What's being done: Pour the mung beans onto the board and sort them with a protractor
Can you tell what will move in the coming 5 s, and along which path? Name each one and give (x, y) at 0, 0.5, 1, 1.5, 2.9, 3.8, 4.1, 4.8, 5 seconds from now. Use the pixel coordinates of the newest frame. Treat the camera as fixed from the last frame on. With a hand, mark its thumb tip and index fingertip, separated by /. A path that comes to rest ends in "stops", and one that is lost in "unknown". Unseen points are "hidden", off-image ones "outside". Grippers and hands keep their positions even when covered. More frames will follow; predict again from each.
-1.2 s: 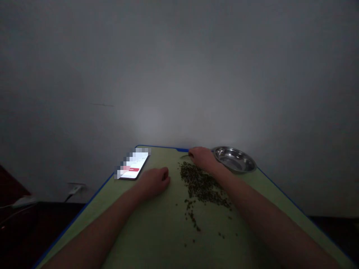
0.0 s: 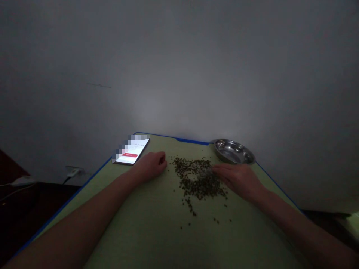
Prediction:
clear plastic protractor: (207, 173) (185, 165) (198, 139) (199, 146) (214, 180) (285, 128) (264, 153) (214, 187) (211, 176)
pile of mung beans: (197, 179) (197, 183) (201, 180) (201, 180) (202, 183) (205, 182) (205, 182) (200, 180) (200, 181)
left hand: (166, 161)/(163, 165) (161, 153)/(159, 154) (149, 155)/(161, 146) (157, 151)/(154, 154) (160, 166)/(157, 170) stops
right hand: (221, 173)/(211, 173) (196, 164)/(192, 168) (200, 144)/(201, 139) (202, 150)/(202, 145) (228, 178)/(225, 185) (275, 121)/(263, 119) (266, 136)/(256, 135) (213, 181)/(210, 183) (212, 168)/(209, 170)

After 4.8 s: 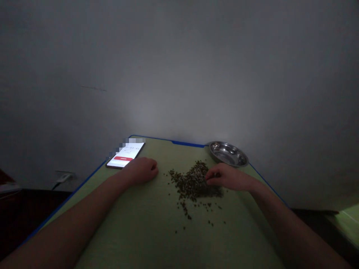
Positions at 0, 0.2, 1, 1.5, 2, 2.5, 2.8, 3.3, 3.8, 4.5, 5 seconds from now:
clear plastic protractor: (209, 190) (206, 178) (213, 166) (205, 173) (218, 170) (206, 173) (204, 175) (212, 178) (222, 180) (242, 233) (234, 225)
right hand: (207, 183)/(205, 185) (206, 170)/(204, 172) (214, 163)/(214, 167) (205, 165)/(205, 169) (219, 163)/(219, 166) (207, 166)/(207, 168) (205, 168)/(206, 170) (209, 169)/(211, 173) (219, 172)/(220, 177) (241, 220)/(246, 222) (229, 215)/(233, 217)

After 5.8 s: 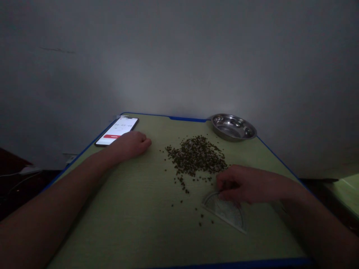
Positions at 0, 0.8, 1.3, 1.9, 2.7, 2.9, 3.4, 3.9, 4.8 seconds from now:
clear plastic protractor: (225, 210) (206, 230) (202, 251) (213, 203) (183, 239) (190, 253) (213, 202) (202, 184) (177, 143)
left hand: (150, 141)/(142, 150) (148, 145)/(139, 157) (149, 144)/(141, 151) (158, 141)/(148, 154) (157, 145)/(148, 152) (156, 143)/(148, 150) (150, 146)/(143, 154) (155, 141)/(146, 153) (143, 134)/(142, 145)
right hand: (222, 200)/(226, 202) (202, 218)/(207, 220) (199, 242)/(201, 242) (210, 193)/(218, 198) (179, 226)/(180, 226) (183, 251)/(185, 245) (206, 191)/(211, 193) (194, 173)/(197, 175) (184, 140)/(183, 143)

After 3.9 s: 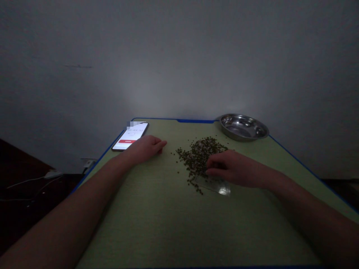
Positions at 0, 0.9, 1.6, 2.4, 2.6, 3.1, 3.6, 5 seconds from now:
clear plastic protractor: (215, 185) (188, 144) (182, 155) (197, 136) (202, 126) (205, 126) (200, 142) (228, 185)
pile of mung beans: (202, 158) (205, 162) (205, 165) (208, 160) (206, 159) (206, 159) (206, 161) (210, 173)
left hand: (166, 143)/(158, 155) (156, 137)/(155, 148) (155, 138)/(154, 147) (156, 139)/(154, 148) (156, 140)/(155, 149) (157, 140)/(155, 149) (158, 140)/(156, 150) (165, 140)/(159, 150)
right hand: (207, 173)/(209, 175) (195, 141)/(193, 144) (192, 149)/(189, 154) (206, 134)/(203, 137) (205, 128)/(204, 127) (208, 130)/(207, 127) (210, 141)/(210, 145) (243, 188)/(230, 191)

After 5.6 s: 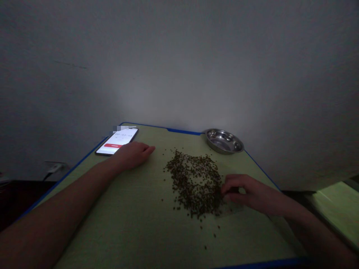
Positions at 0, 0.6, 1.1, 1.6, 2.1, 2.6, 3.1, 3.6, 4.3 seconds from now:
clear plastic protractor: (227, 206) (197, 159) (184, 174) (189, 191) (218, 181) (233, 232) (223, 237) (210, 241) (211, 263)
pile of mung beans: (196, 183) (192, 173) (186, 177) (188, 177) (193, 170) stops
right hand: (225, 196)/(224, 201) (201, 156)/(199, 158) (197, 174)/(193, 179) (188, 184)/(185, 186) (214, 171)/(215, 172) (231, 220)/(233, 224) (223, 225)/(229, 231) (208, 227)/(209, 229) (209, 253)/(208, 253)

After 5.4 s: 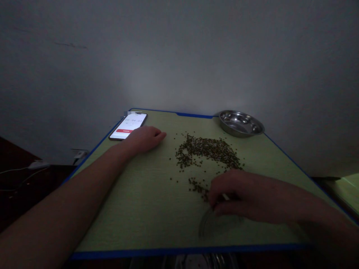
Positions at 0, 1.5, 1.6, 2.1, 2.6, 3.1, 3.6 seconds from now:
clear plastic protractor: (219, 220) (214, 180) (218, 171) (210, 177) (207, 182) (225, 184) (215, 201)
right hand: (216, 213)/(214, 216) (209, 171)/(210, 176) (211, 162)/(212, 167) (206, 168)/(204, 172) (203, 174)/(203, 179) (216, 176)/(218, 181) (207, 189)/(207, 193)

